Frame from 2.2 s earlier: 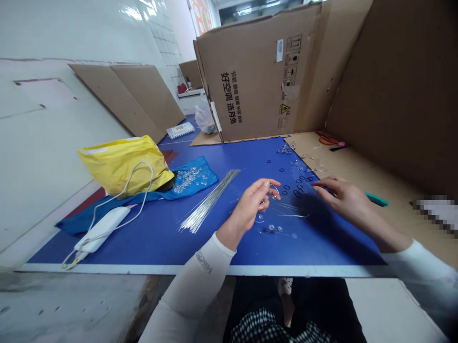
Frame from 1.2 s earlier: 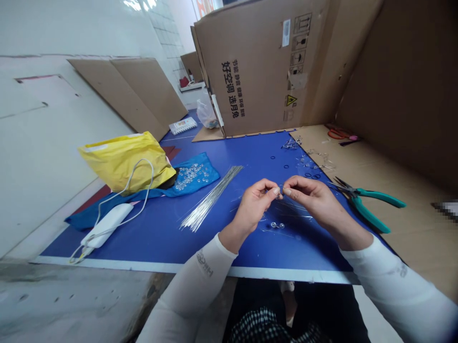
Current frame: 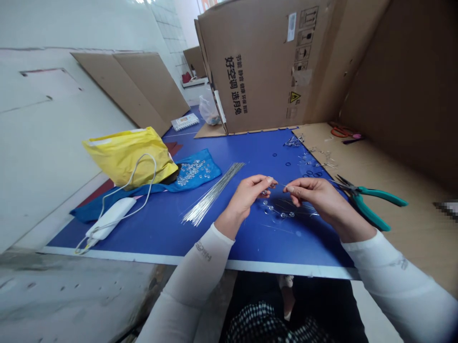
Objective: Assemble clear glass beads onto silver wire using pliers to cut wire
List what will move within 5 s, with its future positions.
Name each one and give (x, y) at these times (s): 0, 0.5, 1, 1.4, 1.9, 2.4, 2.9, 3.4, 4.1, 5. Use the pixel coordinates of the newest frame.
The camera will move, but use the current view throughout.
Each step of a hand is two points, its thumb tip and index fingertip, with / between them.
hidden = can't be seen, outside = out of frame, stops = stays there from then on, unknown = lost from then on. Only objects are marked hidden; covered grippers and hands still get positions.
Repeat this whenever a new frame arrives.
silver wire hoop with clear beads: (278, 201) (279, 203) (279, 201) (276, 203) (277, 206) (277, 208) (278, 210) (278, 214) (278, 208) (278, 212)
left hand: (275, 178)/(276, 183) (276, 184)/(278, 184) (276, 180)/(275, 184) (277, 180)/(275, 185) (284, 186)/(281, 189) (287, 189)/(282, 192) (289, 191)/(284, 195) (291, 194)/(285, 198) (286, 189)/(282, 195) (290, 189)/(284, 194)
right hand: (285, 189)/(286, 192) (286, 189)/(286, 192) (284, 189)/(284, 193) (285, 189)/(282, 199) (285, 194)/(283, 196) (286, 199)/(283, 198) (286, 200)/(283, 203) (287, 205)/(283, 210) (289, 199)/(285, 203) (286, 198)/(285, 203)

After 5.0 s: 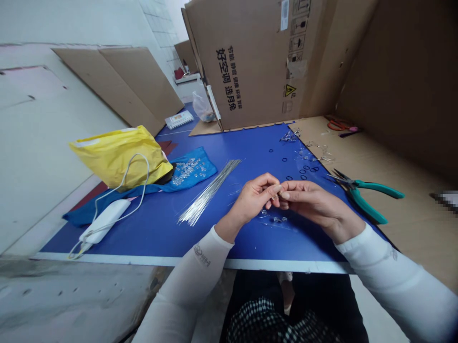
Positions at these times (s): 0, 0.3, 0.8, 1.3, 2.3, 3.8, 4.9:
silver wire hoop with clear beads: (273, 210) (274, 208) (275, 213) (274, 212) (272, 208) (277, 198) (282, 207)
left hand: (285, 185)/(279, 191) (282, 185)/(277, 190) (287, 189)/(279, 194) (286, 191)/(279, 196) (283, 184)/(276, 188) (270, 177)/(266, 182) (275, 183)/(280, 185)
right hand: (281, 195)/(281, 200) (282, 195)/(281, 200) (283, 201)/(281, 203) (283, 201)/(280, 206) (279, 193)/(281, 198) (283, 182)/(280, 186) (284, 186)/(281, 192)

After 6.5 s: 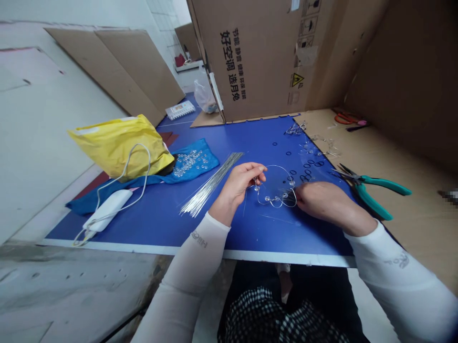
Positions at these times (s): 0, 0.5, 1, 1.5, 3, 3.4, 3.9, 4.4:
silver wire hoop with clear beads: (275, 187) (273, 184) (277, 194) (278, 199) (273, 202) stops
green-handled pliers: (360, 181) (360, 181) (360, 181) (360, 181) (360, 183) (353, 186) (317, 203) (315, 203)
short silver wire: hidden (299, 189) (298, 185) (293, 182) (280, 176) stops
left hand: (266, 168)/(266, 172) (264, 165)/(265, 167) (274, 172)/(274, 177) (287, 180)/(288, 181) (287, 179)/(278, 185) (286, 179)/(276, 185) (282, 176)/(279, 185) (283, 177)/(280, 186)
right hand: (298, 197)/(301, 202) (304, 192)/(305, 196) (296, 182)/(299, 183) (294, 177)/(297, 176) (354, 188)/(365, 175) (345, 195)/(356, 177) (320, 208)/(323, 182) (322, 208)/(319, 185)

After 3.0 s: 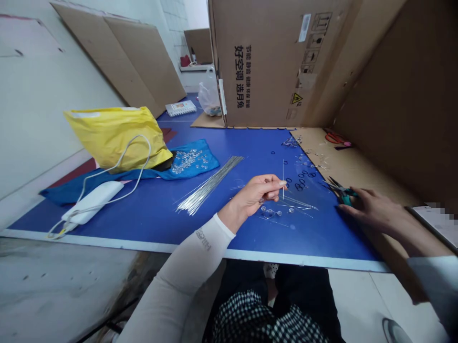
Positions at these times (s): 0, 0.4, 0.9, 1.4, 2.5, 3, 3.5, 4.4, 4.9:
silver wire hoop with clear beads: (276, 203) (274, 202) (273, 203) (273, 203) (267, 198) (268, 196) (270, 194) (273, 200) (278, 198)
green-handled pliers: (346, 194) (343, 195) (317, 206) (314, 206) (311, 207) (312, 209) (336, 191) (345, 190) (345, 190)
short silver wire: (283, 180) (282, 180) (281, 180) (282, 180) (285, 174) (288, 182) (281, 171) (292, 172) (297, 177)
right hand: (341, 198)/(350, 188) (334, 203)/(344, 188) (315, 212)/(320, 189) (316, 212)/(317, 192) (308, 213)/(309, 201) (307, 216)/(305, 214) (329, 198)/(332, 192) (288, 177)/(289, 182) (301, 171)/(302, 174)

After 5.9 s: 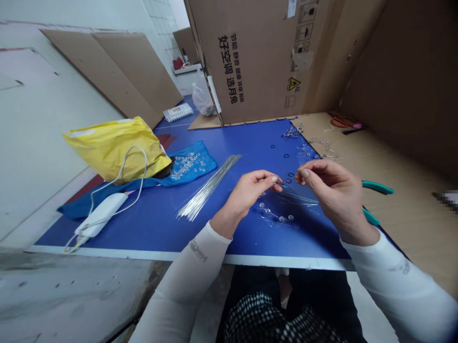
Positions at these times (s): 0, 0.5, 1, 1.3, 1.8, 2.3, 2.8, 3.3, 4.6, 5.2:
silver wire hoop with clear beads: (276, 204) (268, 205) (266, 209) (266, 209) (267, 209) (269, 209) (269, 209) (271, 210) stops
short silver wire: (296, 177) (288, 182) (287, 184) (288, 183) (286, 183) (289, 179) (291, 177) (293, 177) stops
left hand: (279, 177)/(281, 181) (277, 177)/(274, 187) (279, 181)/(277, 189) (280, 182)/(275, 192) (281, 183)/(278, 191) (280, 189)/(281, 196) (280, 190)/(283, 195) (281, 190)/(283, 195) (287, 189)/(282, 197) (287, 192)/(283, 196)
right hand: (300, 171)/(301, 174) (293, 184)/(288, 185) (294, 185)/(286, 189) (291, 182)/(288, 186) (288, 181)/(288, 186) (289, 177)/(292, 182) (293, 177)/(293, 182) (293, 174)/(294, 181) (288, 175)/(293, 181) (288, 175)/(293, 182)

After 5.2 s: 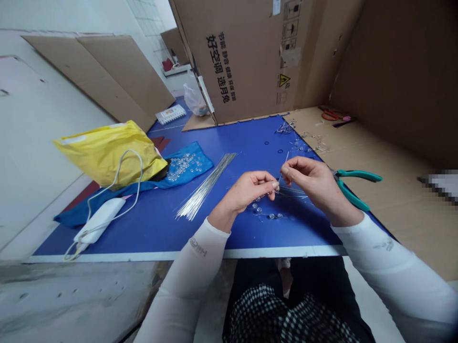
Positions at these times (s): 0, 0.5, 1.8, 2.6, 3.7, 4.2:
green-handled pliers: (338, 175) (338, 175) (338, 175) (336, 176) (312, 198) (310, 198)
short silver wire: (284, 167) (283, 168) (281, 169) (274, 165) stops
right hand: (280, 169)/(285, 175) (279, 170)/(286, 176) (286, 173)/(290, 179) (334, 185)/(340, 170) (313, 205)/(306, 196) (309, 206)/(304, 195)

